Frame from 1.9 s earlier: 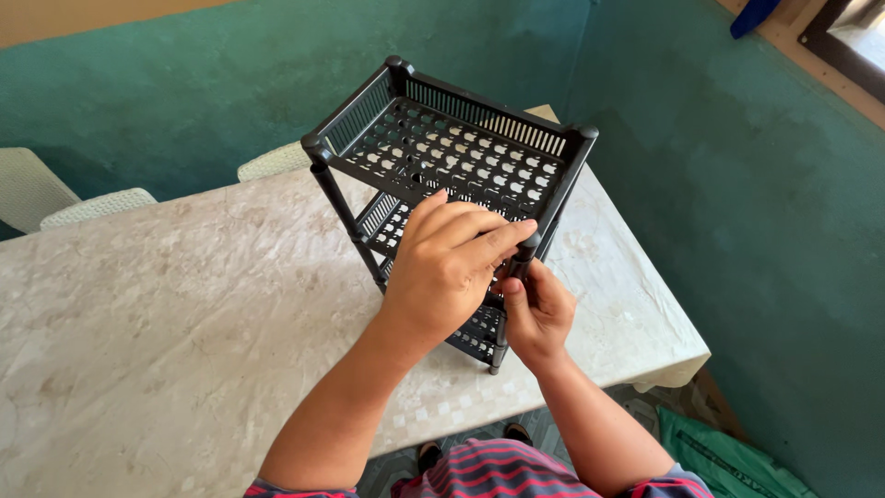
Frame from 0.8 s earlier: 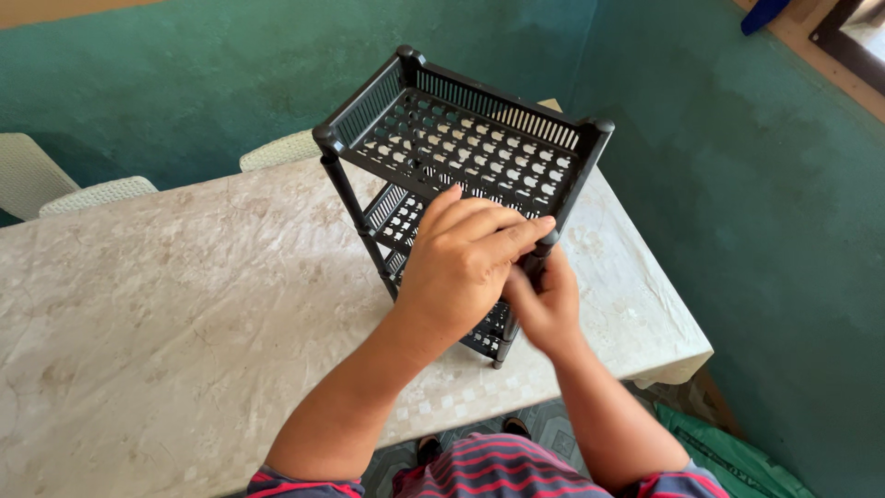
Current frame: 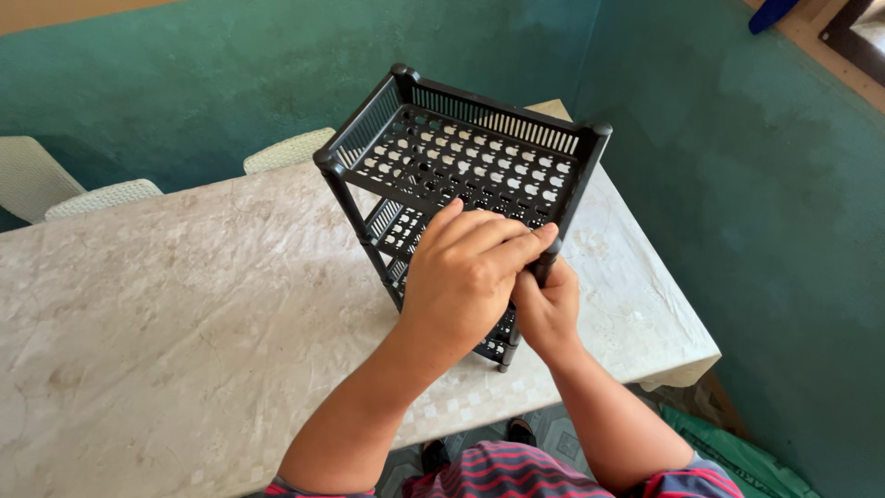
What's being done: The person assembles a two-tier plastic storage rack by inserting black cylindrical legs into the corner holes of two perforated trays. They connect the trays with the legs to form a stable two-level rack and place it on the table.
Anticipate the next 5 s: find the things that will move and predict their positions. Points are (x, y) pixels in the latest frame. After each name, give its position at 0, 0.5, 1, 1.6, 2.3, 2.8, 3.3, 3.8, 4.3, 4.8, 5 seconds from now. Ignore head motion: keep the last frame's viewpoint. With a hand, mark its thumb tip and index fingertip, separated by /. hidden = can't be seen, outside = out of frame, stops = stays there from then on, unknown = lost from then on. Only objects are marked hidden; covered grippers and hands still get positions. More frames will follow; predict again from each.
black plastic tiered storage rack: (462, 210) (462, 212) (460, 209) (460, 216) (518, 239) (517, 237) (482, 217) stops
left hand: (521, 252)/(549, 231) (520, 256)/(550, 233) (517, 257)/(549, 231) (527, 269)/(553, 236) (450, 291)/(435, 238) (480, 305)/(456, 266) (519, 283)/(520, 232) (521, 292)/(518, 245) (531, 293)/(522, 249) (527, 289)/(521, 244) (530, 295)/(530, 244)
right hand: (519, 266)/(506, 265) (521, 276)/(520, 256) (513, 275)/(522, 257) (500, 284)/(526, 257) (627, 188)/(644, 177) (456, 328)/(468, 306) (503, 298)/(512, 263) (476, 291)/(474, 284) (476, 304)/(474, 293) (476, 306)/(475, 292) (478, 315)/(500, 293)

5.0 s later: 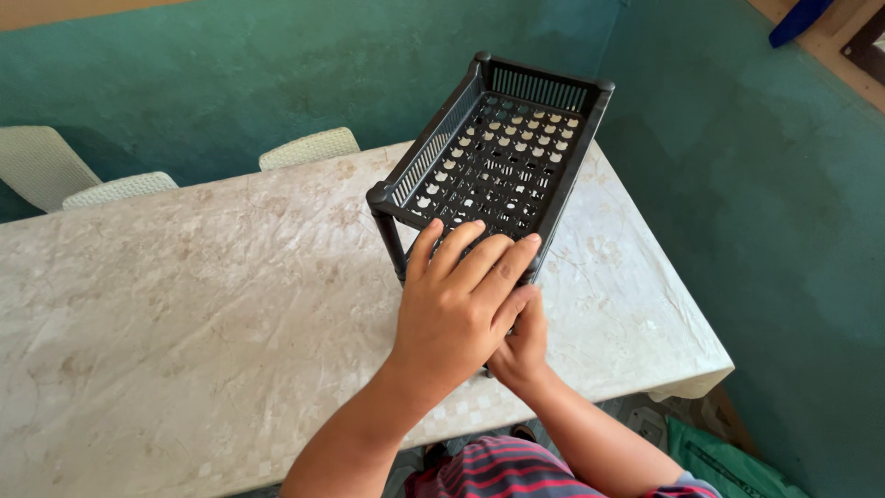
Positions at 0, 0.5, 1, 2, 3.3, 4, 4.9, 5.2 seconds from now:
black plastic tiered storage rack: (488, 216) (493, 214) (488, 214) (483, 211) (492, 214) (533, 295) (515, 314) (510, 321)
left hand: (531, 289)/(532, 238) (488, 288)/(479, 228) (489, 276)/(489, 228) (497, 271)/(523, 229) (443, 310)/(412, 294) (425, 345)/(407, 316) (429, 419)/(429, 395) (426, 422)/(422, 389)
right hand: (479, 309)/(501, 288) (585, 238)/(588, 223) (477, 296)/(490, 274) (480, 292)/(506, 270) (541, 262)/(548, 265) (647, 316)/(644, 323) (512, 390)/(507, 358) (506, 398)/(512, 384)

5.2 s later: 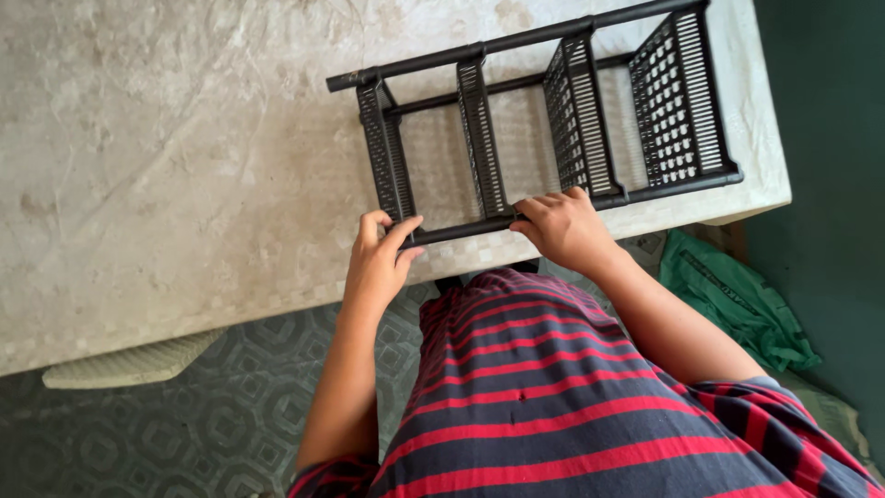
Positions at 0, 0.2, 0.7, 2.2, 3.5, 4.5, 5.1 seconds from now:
black plastic tiered storage rack: (528, 133) (528, 138) (528, 136) (531, 126) (525, 116) (529, 135) (560, 114)
left hand: (422, 251)/(416, 218) (422, 251)/(415, 215) (423, 253)/(418, 219) (474, 236)/(465, 209) (641, 193)/(645, 159) (493, 113)/(439, 88) (538, 183)/(510, 163)
right hand: (513, 226)/(522, 210) (511, 229)/(521, 215) (550, 222)/(555, 204) (617, 200)/(620, 183) (720, 140)/(714, 138) (674, 113)/(682, 112) (707, 149)/(719, 137)

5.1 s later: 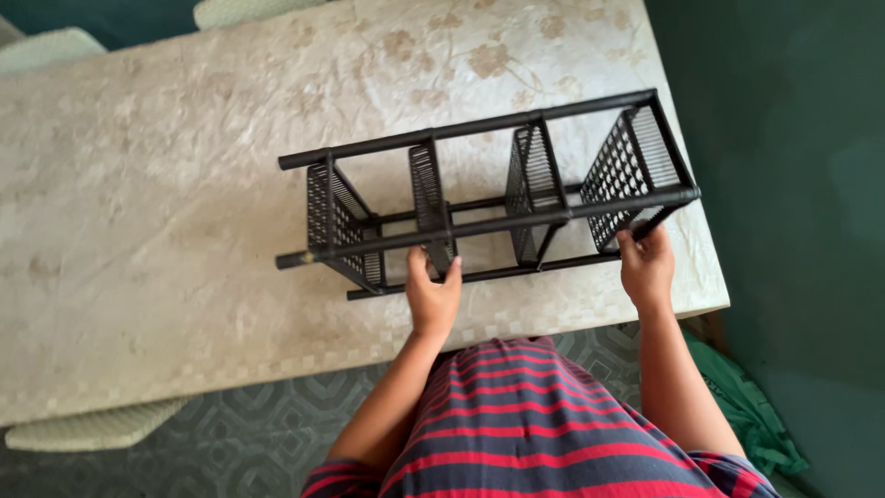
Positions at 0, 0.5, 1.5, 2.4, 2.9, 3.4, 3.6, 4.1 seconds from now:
black plastic tiered storage rack: (484, 196) (454, 196) (412, 203) (434, 181) (442, 182) (447, 181) (434, 189) (431, 188)
left hand: (459, 257)/(431, 238) (418, 282)/(392, 264) (336, 270)/(327, 257) (435, 235)/(432, 222) (447, 237)/(446, 223) (545, 231)/(546, 197) (545, 224)/(536, 213) (545, 222)/(548, 194)
right hand: (622, 231)/(632, 221) (530, 277)/(538, 270) (387, 259)/(370, 231) (514, 195)/(516, 192) (516, 194)/(517, 191) (656, 161)/(648, 146) (622, 168)/(600, 175) (619, 166)/(609, 158)

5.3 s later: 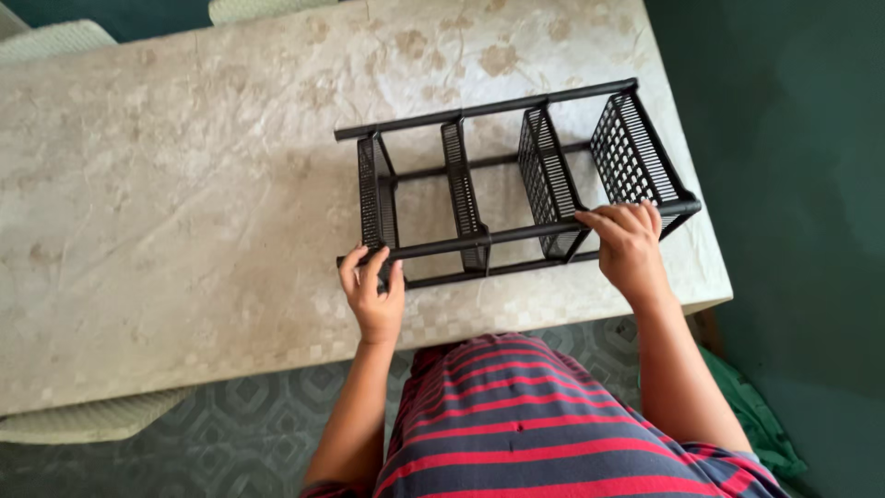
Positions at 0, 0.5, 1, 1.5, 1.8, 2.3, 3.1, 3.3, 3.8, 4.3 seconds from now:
black plastic tiered storage rack: (501, 185) (491, 198) (485, 201) (491, 204) (486, 196) (492, 182) (496, 182) (487, 178) (479, 181) (506, 191)
left hand: (399, 261)/(385, 248) (402, 302)/(391, 278) (400, 283)/(400, 274) (408, 283)/(408, 273) (471, 282)/(470, 250) (507, 254)/(504, 249) (530, 251)/(525, 235) (589, 240)/(586, 223) (587, 242)/(578, 233) (483, 178)/(457, 160)
right hand: (601, 226)/(578, 214) (484, 283)/(476, 257) (465, 281)/(451, 257) (471, 280)/(447, 251) (553, 235)/(544, 210) (579, 245)/(574, 235) (648, 211)/(648, 186) (648, 194)/(632, 193) (633, 190)/(611, 187) (573, 186)/(577, 168)

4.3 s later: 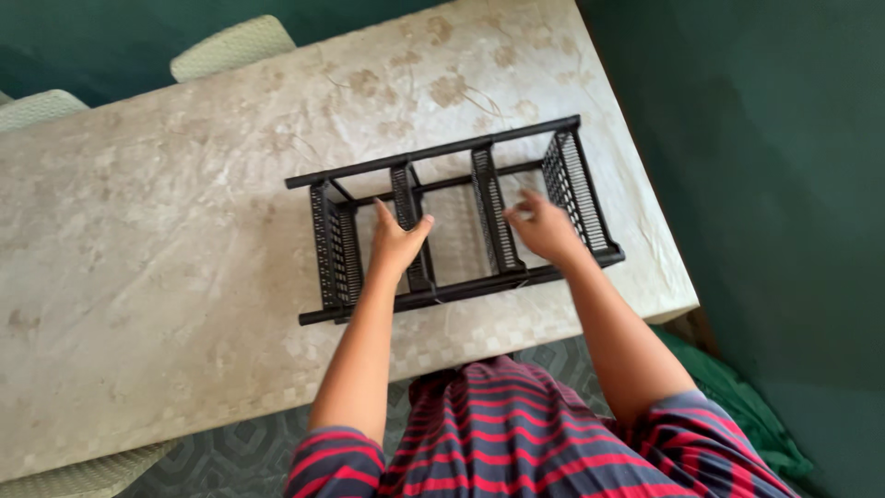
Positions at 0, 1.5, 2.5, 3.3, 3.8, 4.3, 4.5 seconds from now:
black plastic tiered storage rack: (451, 224) (446, 243) (444, 229) (447, 226) (441, 234) (457, 231) (455, 233)
left hand: (426, 214)/(400, 198) (360, 316)/(356, 297) (461, 279)/(458, 253) (481, 273)/(476, 240) (559, 257)/(550, 250) (505, 281)/(498, 233) (492, 271)/(481, 256)
right hand: (516, 212)/(521, 193) (455, 287)/(458, 279) (550, 240)/(551, 241) (569, 236)/(564, 225) (632, 203)/(611, 215) (630, 250)/(614, 247) (542, 271)/(532, 269)

